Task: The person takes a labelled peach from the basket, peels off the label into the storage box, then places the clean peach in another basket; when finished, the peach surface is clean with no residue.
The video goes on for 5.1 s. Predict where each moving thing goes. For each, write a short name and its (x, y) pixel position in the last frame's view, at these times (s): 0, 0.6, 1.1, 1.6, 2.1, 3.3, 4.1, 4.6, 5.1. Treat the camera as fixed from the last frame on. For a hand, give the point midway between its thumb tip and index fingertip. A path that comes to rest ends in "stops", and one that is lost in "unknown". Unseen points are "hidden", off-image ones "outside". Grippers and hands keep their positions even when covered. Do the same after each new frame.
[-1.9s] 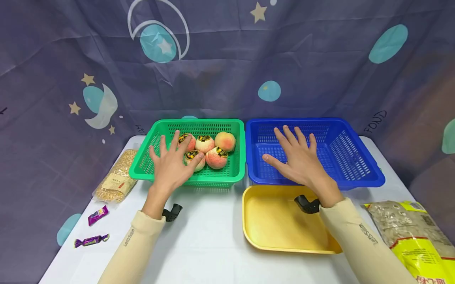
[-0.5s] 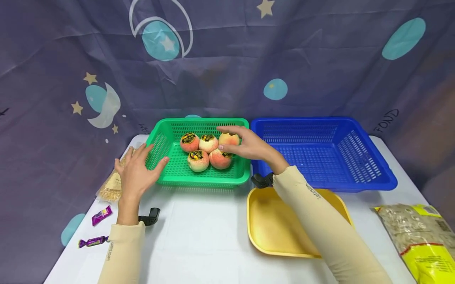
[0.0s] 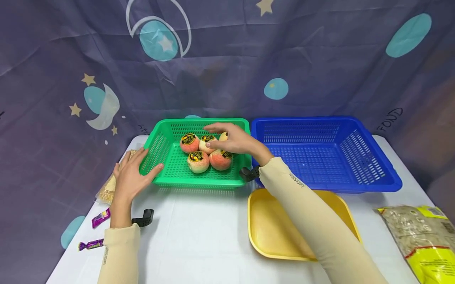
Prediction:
pink and cream peach: (198, 162) (198, 162) (198, 162) (198, 162) (199, 164) (199, 166) (201, 151) (212, 173) (224, 210)
round black and gold label: (196, 156) (196, 156) (196, 156) (196, 156) (198, 159) (196, 163) (198, 146) (211, 169) (221, 207)
right hand: (211, 137) (204, 142) (201, 147) (201, 156) (201, 161) (201, 167) (203, 151) (215, 175) (227, 212)

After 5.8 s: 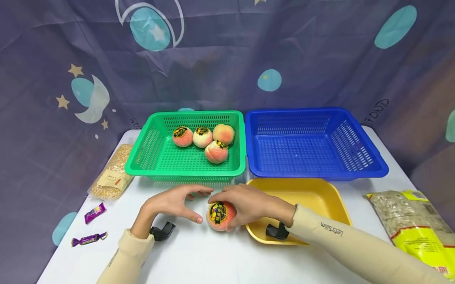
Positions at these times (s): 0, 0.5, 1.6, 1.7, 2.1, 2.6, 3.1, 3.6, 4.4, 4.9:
round black and gold label: (218, 212) (221, 209) (225, 211) (225, 211) (227, 209) (244, 203) (261, 209) stops
left hand: (214, 206) (224, 210) (230, 216) stops
right hand: (224, 218) (227, 213) (231, 205) (231, 205) (233, 205) (254, 201) (272, 210) (272, 206) (276, 206) (305, 190)

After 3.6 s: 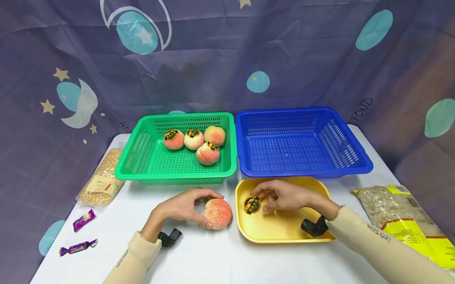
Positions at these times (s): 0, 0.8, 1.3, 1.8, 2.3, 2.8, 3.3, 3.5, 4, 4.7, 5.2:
pink and cream peach: (218, 214) (218, 214) (215, 215) (211, 213) (211, 191) (222, 157) (241, 133) (250, 128) (274, 122) (300, 136) (296, 158)
left hand: (224, 214) (224, 214) (221, 216) (217, 213) (216, 189) (227, 154) (247, 130) (256, 125) (280, 119) (308, 134) (307, 158)
right hand: (264, 205) (267, 205) (295, 188) (339, 152) (353, 151) stops

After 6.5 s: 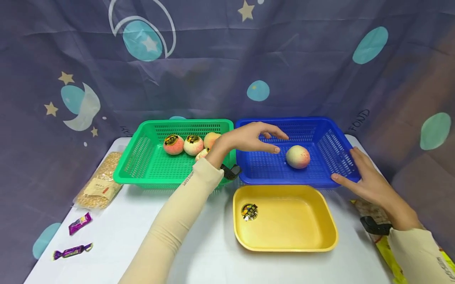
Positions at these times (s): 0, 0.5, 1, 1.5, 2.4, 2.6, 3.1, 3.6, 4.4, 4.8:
pink and cream peach: (203, 157) (203, 157) (203, 157) (203, 157) (203, 157) (203, 157) (203, 157) (203, 161) (200, 171) (198, 172)
round black and gold label: (212, 153) (212, 153) (212, 153) (212, 153) (212, 153) (212, 153) (212, 153) (206, 154) (200, 174) (196, 176)
left hand: (291, 146) (235, 141) (190, 147) (147, 156) (142, 162) (142, 162) unknown
right hand: (350, 161) (351, 161) (351, 161) (342, 150) (246, 132) (229, 133) (210, 145) (207, 154) (203, 172) (203, 173)

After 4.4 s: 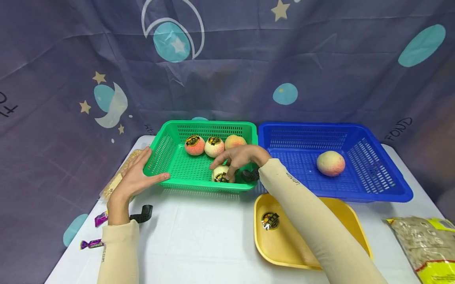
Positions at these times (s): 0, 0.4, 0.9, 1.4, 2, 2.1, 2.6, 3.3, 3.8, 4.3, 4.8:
pink and cream peach: (222, 174) (220, 175) (220, 174) (217, 159) (226, 178) (229, 185) (237, 213) (235, 228) (235, 226) (236, 222) (236, 221)
round black and gold label: (221, 177) (216, 178) (217, 176) (213, 159) (224, 179) (226, 186) (233, 215) (230, 232) (233, 227) (235, 223) (236, 221)
right hand: (224, 176) (224, 176) (224, 177) (220, 161) (231, 179) (233, 186) (240, 215) (237, 230) (239, 226) (244, 220) (245, 218)

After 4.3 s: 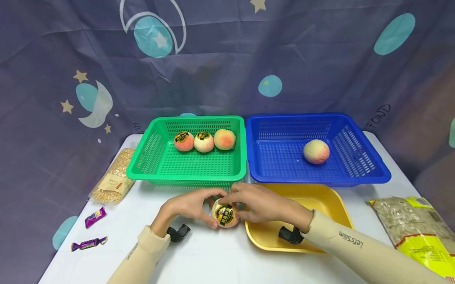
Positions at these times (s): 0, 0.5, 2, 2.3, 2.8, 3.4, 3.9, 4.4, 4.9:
pink and cream peach: (225, 213) (226, 213) (226, 211) (225, 211) (225, 211) (225, 211) (220, 213) (235, 188) (267, 146)
round black and gold label: (225, 215) (226, 212) (281, 211) (281, 208) stops
left hand: (230, 216) (230, 215) (232, 213) (231, 213) (231, 212) (231, 213) (226, 213) (242, 187) (275, 145)
right hand: (234, 211) (235, 209) (292, 212) (293, 209) (295, 208) (302, 209) (350, 171) (366, 159) (368, 158)

